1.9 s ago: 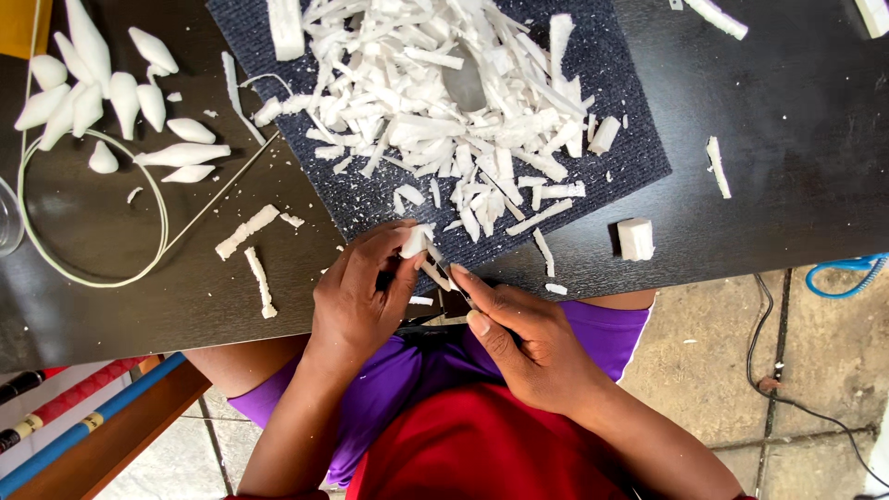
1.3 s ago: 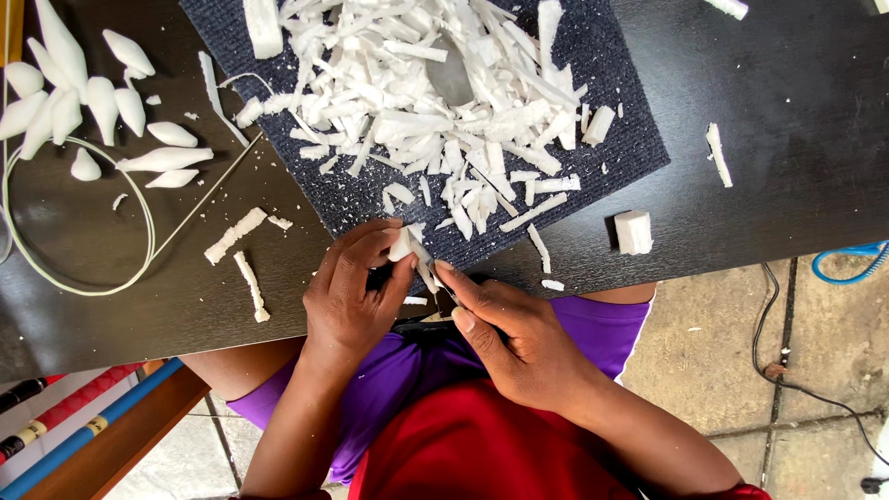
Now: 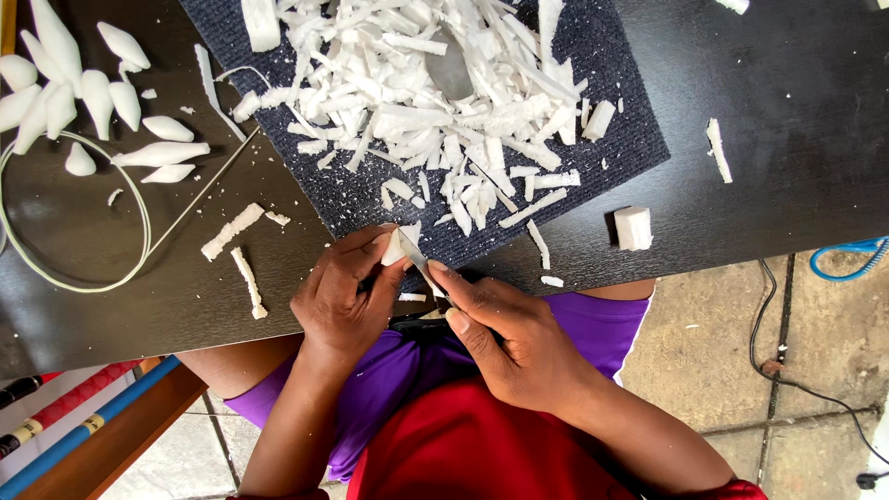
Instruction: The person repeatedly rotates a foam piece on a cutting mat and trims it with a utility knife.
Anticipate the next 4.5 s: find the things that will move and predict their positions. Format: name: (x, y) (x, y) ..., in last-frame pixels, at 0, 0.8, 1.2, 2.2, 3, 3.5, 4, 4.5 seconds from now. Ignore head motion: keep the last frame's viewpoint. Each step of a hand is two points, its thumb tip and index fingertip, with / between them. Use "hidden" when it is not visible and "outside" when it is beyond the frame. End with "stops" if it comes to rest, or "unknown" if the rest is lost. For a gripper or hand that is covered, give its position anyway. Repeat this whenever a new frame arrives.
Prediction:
orange and black utility knife: (432, 274) (445, 256) (432, 275) (426, 267) (437, 248) (429, 281) (424, 290) (419, 283)
left hand: (402, 255)/(384, 240) (406, 257)/(382, 251) (399, 262)/(385, 250) (401, 260)/(386, 251) (405, 266)/(388, 257) (394, 274)/(380, 226) (389, 267)/(369, 242) (405, 260)/(372, 245)
right hand: (458, 317)/(435, 269) (463, 304)/(446, 251) (455, 320)/(435, 269) (447, 315)/(430, 262) (457, 300)/(442, 245) (453, 325)/(432, 271) (452, 340)/(430, 288) (445, 327)/(426, 278)

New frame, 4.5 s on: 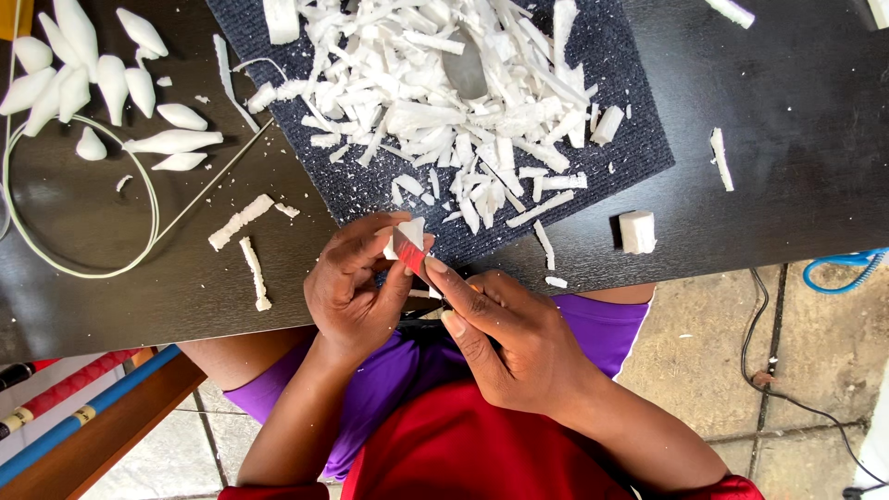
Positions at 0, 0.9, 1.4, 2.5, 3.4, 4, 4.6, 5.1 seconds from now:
small white carved foam piece: (404, 237) (400, 239) (404, 241) (407, 238) (416, 243) (415, 248) (423, 250) (418, 259)
orange and black utility knife: (429, 274) (431, 281) (431, 296) (430, 302) (424, 285) (448, 296) (435, 288) (472, 279)
left hand: (415, 252)/(385, 235) (393, 267)/(377, 241) (390, 266)/(389, 243) (402, 255)/(390, 244) (408, 263)/(400, 263) (407, 264)/(400, 257) (414, 275)/(404, 267) (411, 276)/(400, 262)
right hand: (453, 319)/(437, 269) (457, 328)/(438, 278) (460, 342)/(439, 291) (461, 350)/(440, 300) (451, 330)/(432, 279) (472, 338)/(455, 293) (464, 330)/(442, 281) (493, 324)/(479, 274)

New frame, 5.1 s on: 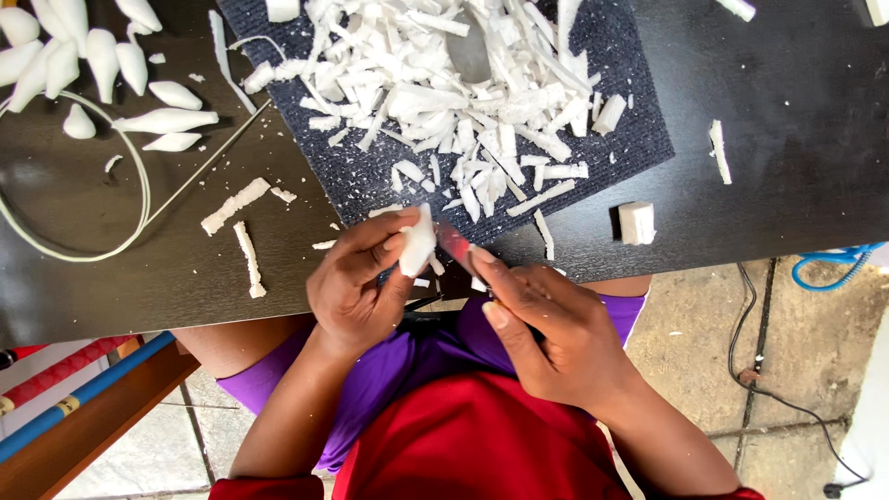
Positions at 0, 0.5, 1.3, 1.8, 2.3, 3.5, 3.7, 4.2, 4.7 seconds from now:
small white carved foam piece: (418, 243) (405, 238) (408, 216) (414, 217) (403, 228) (390, 238) stops
orange and black utility knife: (474, 262) (486, 289) (474, 279) (434, 257) (432, 257) (431, 260) (436, 270) stops
left hand: (411, 261)/(400, 245) (385, 251)/(374, 217) (408, 249)/(391, 203) (416, 249)/(401, 206) (410, 245)/(394, 200) (396, 248)/(377, 212) (402, 248)/(381, 212) (408, 250)/(390, 216) (408, 249)/(386, 218)
right hand: (494, 309)/(482, 257) (509, 318)/(476, 263) (489, 309)/(467, 255) (464, 291)/(429, 251) (459, 288)/(424, 251) (461, 292)/(427, 256) (457, 305)/(425, 268) (457, 304)/(419, 268) (462, 303)/(428, 269)

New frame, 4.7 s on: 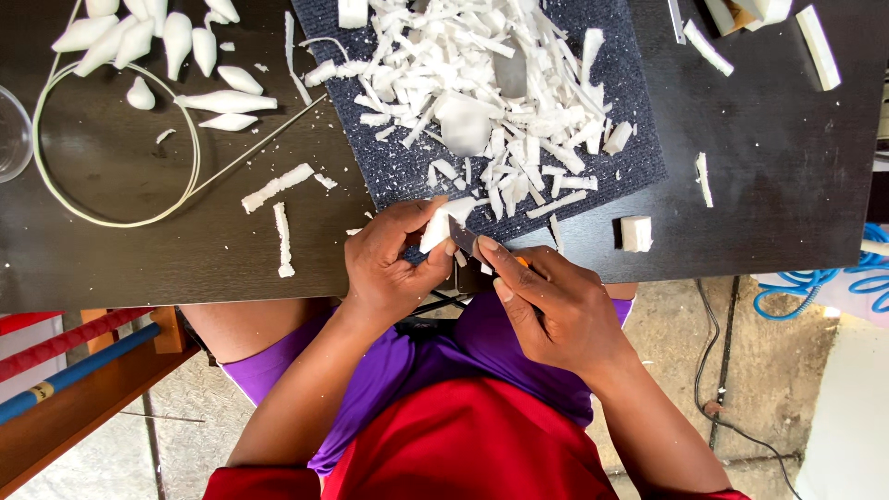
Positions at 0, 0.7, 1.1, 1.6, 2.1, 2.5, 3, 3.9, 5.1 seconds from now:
orange and black utility knife: (479, 250) (485, 240) (511, 238) (494, 237) (475, 240) (489, 247) (480, 237) (491, 238) (473, 232)
right hand: (502, 279)/(478, 244) (506, 270)/(485, 235) (524, 268)/(501, 227) (507, 270)/(489, 228) (496, 276)/(474, 234) (502, 280)/(482, 237) (497, 269)/(477, 230) (501, 273)/(481, 232) (495, 268)/(474, 228)

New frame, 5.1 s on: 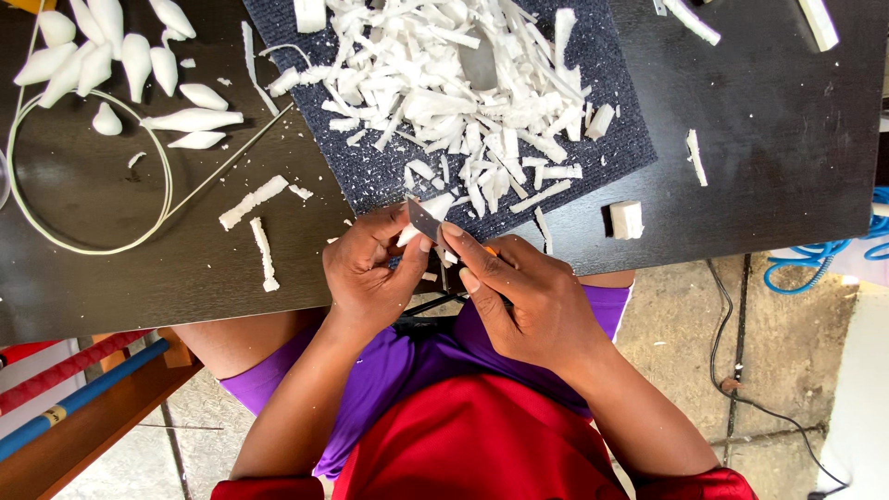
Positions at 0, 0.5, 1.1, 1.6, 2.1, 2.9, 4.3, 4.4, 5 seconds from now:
orange and black utility knife: (444, 236) (463, 241) (477, 235) (498, 231) (464, 248) (468, 246) (465, 249) (461, 246) (475, 248)
left hand: (418, 237)/(407, 212) (420, 235)/(407, 209) (427, 235)/(412, 208) (428, 237)/(412, 205) (421, 233)/(404, 207) (432, 236)/(413, 218) (438, 237)/(416, 218) (437, 234)/(420, 220) (439, 237)/(427, 222)
right hand: (470, 271)/(444, 232) (484, 276)/(461, 238) (495, 268)/(474, 232) (508, 259)/(486, 217) (482, 281)/(460, 239) (491, 278)/(462, 238) (486, 285)/(462, 242) (486, 281)/(462, 239) (496, 281)/(468, 239)

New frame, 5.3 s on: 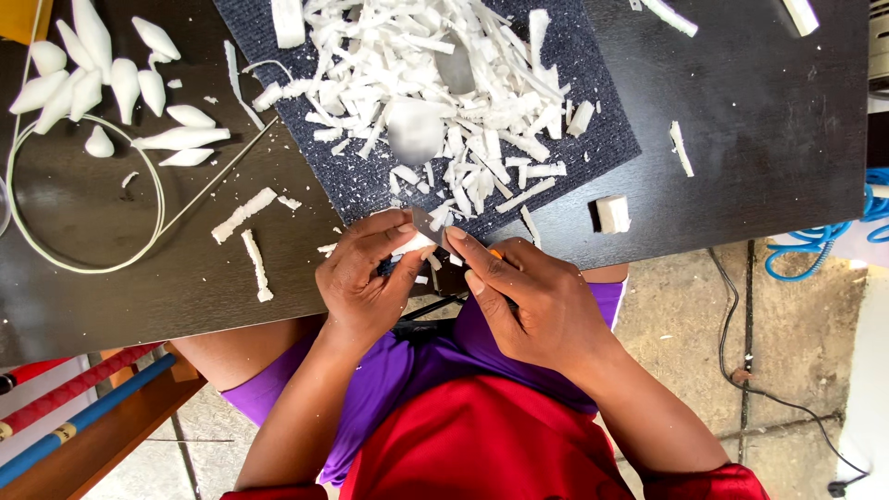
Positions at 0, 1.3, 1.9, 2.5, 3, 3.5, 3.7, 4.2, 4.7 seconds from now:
small white carved foam piece: (415, 240) (403, 225) (391, 219) (386, 213) (398, 219) (395, 220) (399, 218) (406, 223) (409, 227)
orange and black utility knife: (449, 240) (513, 287) (504, 272) (478, 247) (438, 242) (436, 237) (424, 245) stops
left hand: (424, 241)/(411, 227) (408, 244)/(383, 217) (391, 238)/(374, 211) (378, 232)/(365, 206) (408, 244)/(379, 204) (392, 231)/(372, 194) (396, 233)/(377, 199) (408, 239)/(391, 210) (411, 241)/(393, 216)
right hand: (474, 273)/(446, 235) (513, 260)/(486, 221) (502, 251)/(480, 212) (491, 259)/(467, 216) (460, 268)/(432, 229) (461, 267)/(430, 226) (456, 282)/(423, 243) (458, 276)/(427, 244) (462, 277)/(427, 242)

